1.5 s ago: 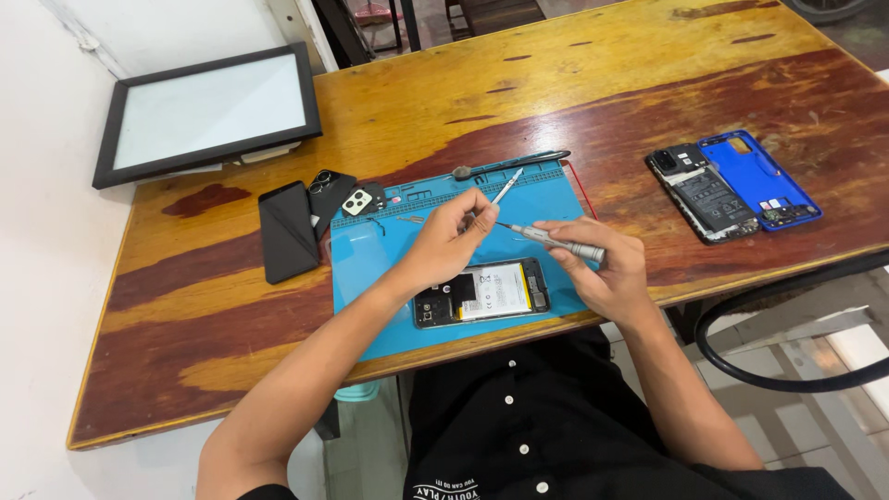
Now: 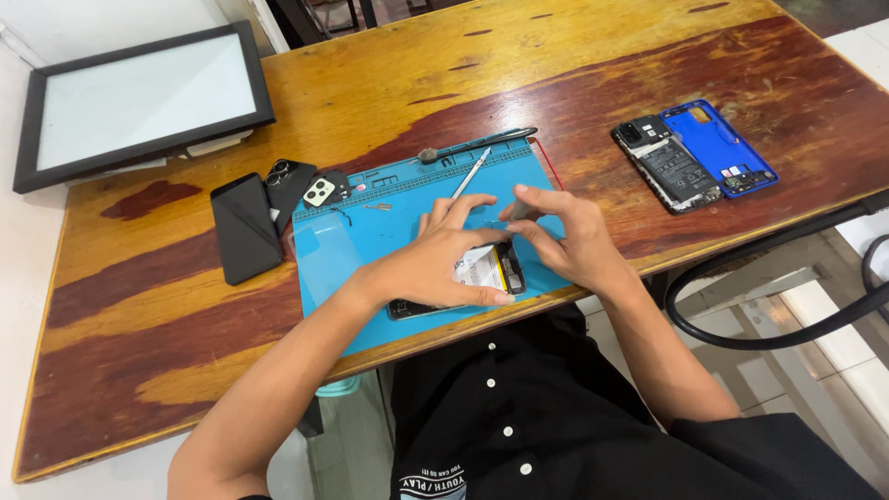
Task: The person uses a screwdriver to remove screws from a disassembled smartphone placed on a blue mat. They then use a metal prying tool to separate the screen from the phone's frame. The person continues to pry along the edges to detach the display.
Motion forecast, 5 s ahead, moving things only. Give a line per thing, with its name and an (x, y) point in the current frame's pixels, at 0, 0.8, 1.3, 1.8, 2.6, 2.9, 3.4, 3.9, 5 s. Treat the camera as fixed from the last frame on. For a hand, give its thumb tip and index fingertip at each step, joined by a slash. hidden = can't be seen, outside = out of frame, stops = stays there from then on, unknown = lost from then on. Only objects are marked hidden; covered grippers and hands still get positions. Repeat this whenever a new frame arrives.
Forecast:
silver precision screwdriver: (520, 211) (522, 211) (520, 209) (538, 206) (542, 201) (534, 213) (545, 215) stops
left hand: (502, 311)/(505, 240) (472, 252)/(471, 211) (436, 202)/(436, 186) (425, 239)/(424, 223) (460, 208)/(455, 200) (473, 194)/(473, 204) (478, 195)/(483, 211) stops
right hand: (511, 223)/(519, 187) (531, 225)/(527, 189) (510, 228)/(513, 194) (524, 216)/(547, 177) (536, 210)/(566, 175) (529, 217)/(580, 205) (544, 217)/(593, 220) stops

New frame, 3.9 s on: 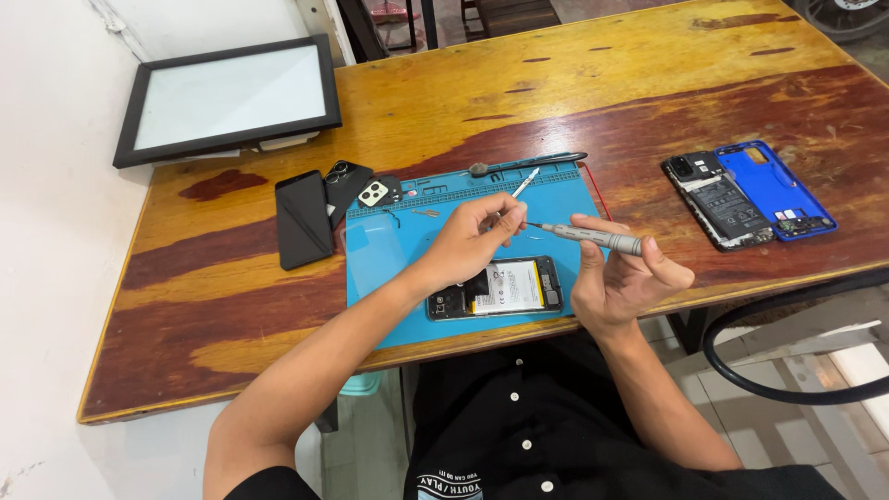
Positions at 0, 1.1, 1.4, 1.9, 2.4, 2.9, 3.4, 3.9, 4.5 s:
silver precision screwdriver: (588, 236) (585, 234) (586, 234) (577, 243) (571, 241) (568, 241) (575, 243) (574, 245) (557, 247)
left hand: (522, 212)/(524, 229) (523, 215)/(520, 231) (522, 221)/(521, 232) (540, 301)/(544, 281) (549, 318)/(554, 275) (469, 236)/(499, 224) (435, 242)/(441, 231) (438, 246)/(435, 237) (528, 247)/(521, 238)
right hand: (585, 236)/(638, 242) (584, 237)/(635, 239) (581, 234)/(637, 235) (566, 250)/(595, 218) (560, 255)/(577, 219) (561, 263)/(578, 223) (563, 257)/(578, 218) (564, 263)/(583, 228) (555, 261)/(558, 228)

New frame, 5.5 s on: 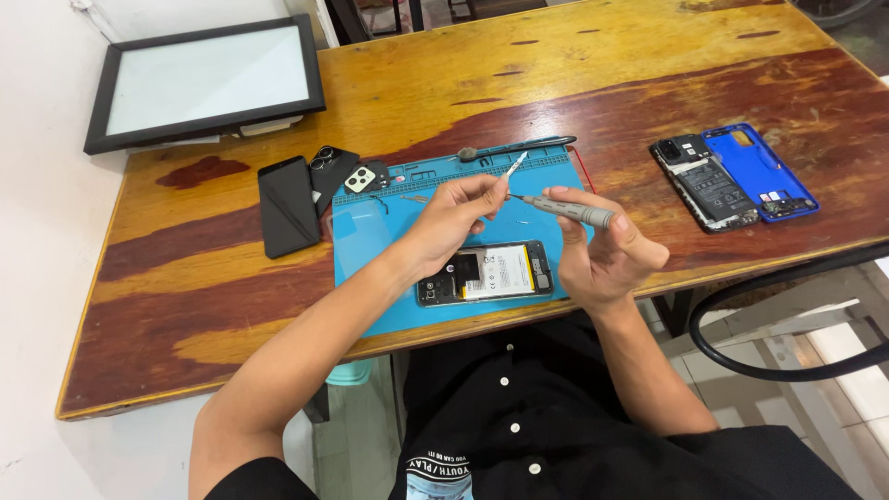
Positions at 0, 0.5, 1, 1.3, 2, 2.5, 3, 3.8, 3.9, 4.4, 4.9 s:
silver precision screwdriver: (565, 210) (567, 213) (579, 227) (572, 237) (562, 242) (561, 246) (555, 247) (566, 229) (576, 224) (573, 225) (556, 224)
left hand: (503, 185)/(512, 201) (505, 187)/(514, 203) (541, 287)/(543, 263) (543, 308)/(545, 277) (549, 305)/(550, 258) (548, 304)/(544, 278) (546, 304)/(548, 264) (418, 226)/(415, 209) (409, 236)/(410, 214) (420, 221)/(410, 217) (458, 188)/(449, 209)
right hand: (562, 216)/(613, 217) (562, 219)/(614, 219) (578, 235)/(603, 199) (570, 245)/(588, 206) (560, 253)/(573, 219) (570, 261)/(572, 223) (554, 267)/(560, 227) (552, 251)/(574, 204) (555, 246)/(587, 198) (555, 247)/(586, 197) (535, 243)/(572, 197)

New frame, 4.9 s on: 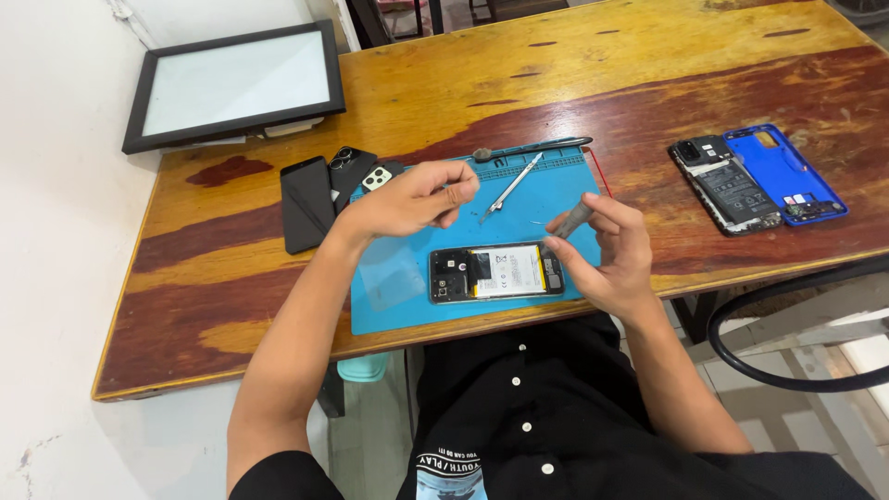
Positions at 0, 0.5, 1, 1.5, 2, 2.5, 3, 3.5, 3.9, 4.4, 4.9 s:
silver precision screwdriver: (569, 224) (570, 213) (568, 214) (577, 216) (576, 218) (578, 218) (538, 218) (495, 232) (498, 231) (520, 222) (522, 221)
left hand: (473, 188)/(464, 208) (501, 191)/(496, 211) (508, 197)/(502, 216) (510, 197)/(504, 217) (518, 197)/(511, 219) (516, 195)/(510, 217) (484, 231)/(479, 236) (458, 254)/(472, 250) (460, 252)/(472, 247) (462, 257)/(467, 248) (457, 248)/(458, 247)
right hand: (548, 242)/(585, 198) (555, 214)/(617, 214) (551, 216)/(611, 212) (559, 215)/(624, 215) (562, 217)/(621, 217) (563, 216)/(620, 220) (521, 227)/(571, 203) (484, 249)/(502, 217) (487, 246)/(508, 218) (509, 234)/(542, 202) (511, 233)/(543, 201)

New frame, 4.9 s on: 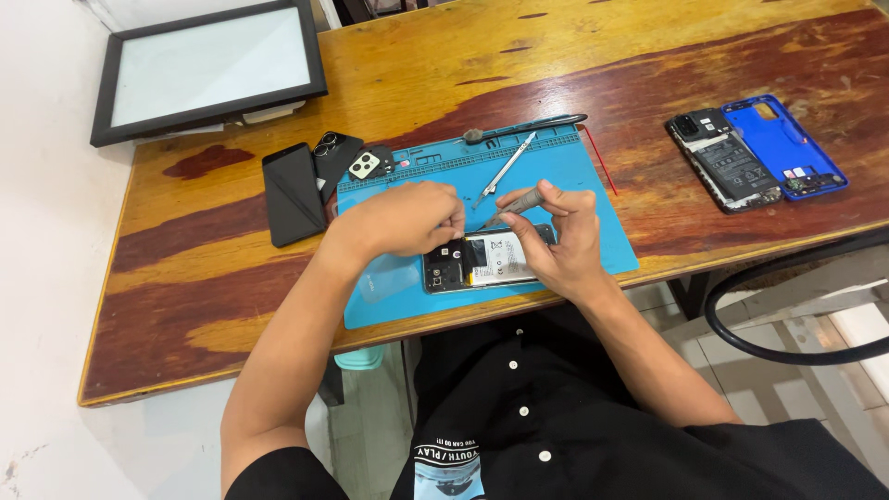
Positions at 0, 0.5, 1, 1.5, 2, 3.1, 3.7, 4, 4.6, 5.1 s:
silver precision screwdriver: (517, 206) (514, 208) (491, 222) (493, 221) (497, 221) (494, 221) (495, 221) (500, 219) (526, 213) (516, 214)
left hand: (451, 236)/(451, 234) (450, 240)/(446, 227) (445, 242)/(443, 218) (443, 242)/(441, 218) (450, 252)/(455, 233) (443, 239)/(451, 225) (445, 252)/(454, 232) (454, 248)/(453, 237) (458, 215)/(450, 226) (465, 217)/(456, 232)
right hand: (506, 218)/(538, 185) (503, 218)/(536, 188) (484, 235)/(508, 211) (483, 236)/(509, 209) (490, 232)/(516, 208) (484, 234)/(511, 208) (486, 234)/(514, 212) (491, 231)/(521, 205) (518, 221)/(572, 203) (509, 226)/(559, 201)

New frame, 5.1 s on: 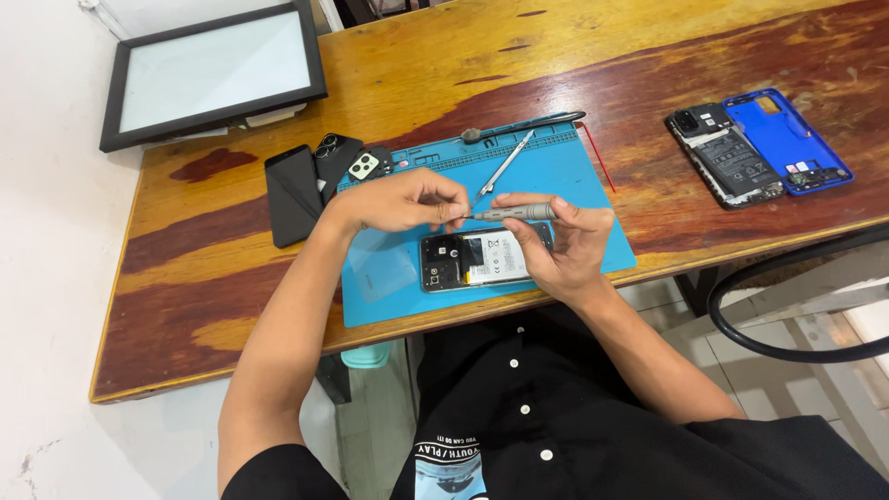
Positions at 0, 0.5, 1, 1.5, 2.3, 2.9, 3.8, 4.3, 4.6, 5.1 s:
silver precision screwdriver: (514, 212) (514, 211) (516, 212) (516, 212) (517, 213) (511, 214) (489, 221) stops
left hand: (464, 215)/(456, 230) (465, 214)/(454, 230) (464, 218)/(456, 233) (464, 215)/(456, 229) (466, 214)/(460, 230) (463, 231)/(465, 230) (442, 238)/(455, 227) (442, 247)/(455, 230) (447, 240)/(455, 228) (449, 239)/(455, 230)
right hand: (508, 224)/(555, 199) (508, 221)/(552, 200) (508, 221)/(553, 196) (509, 223)/(554, 200) (509, 221)/(554, 200) (502, 224)/(541, 196) (482, 232)/(505, 207) stops

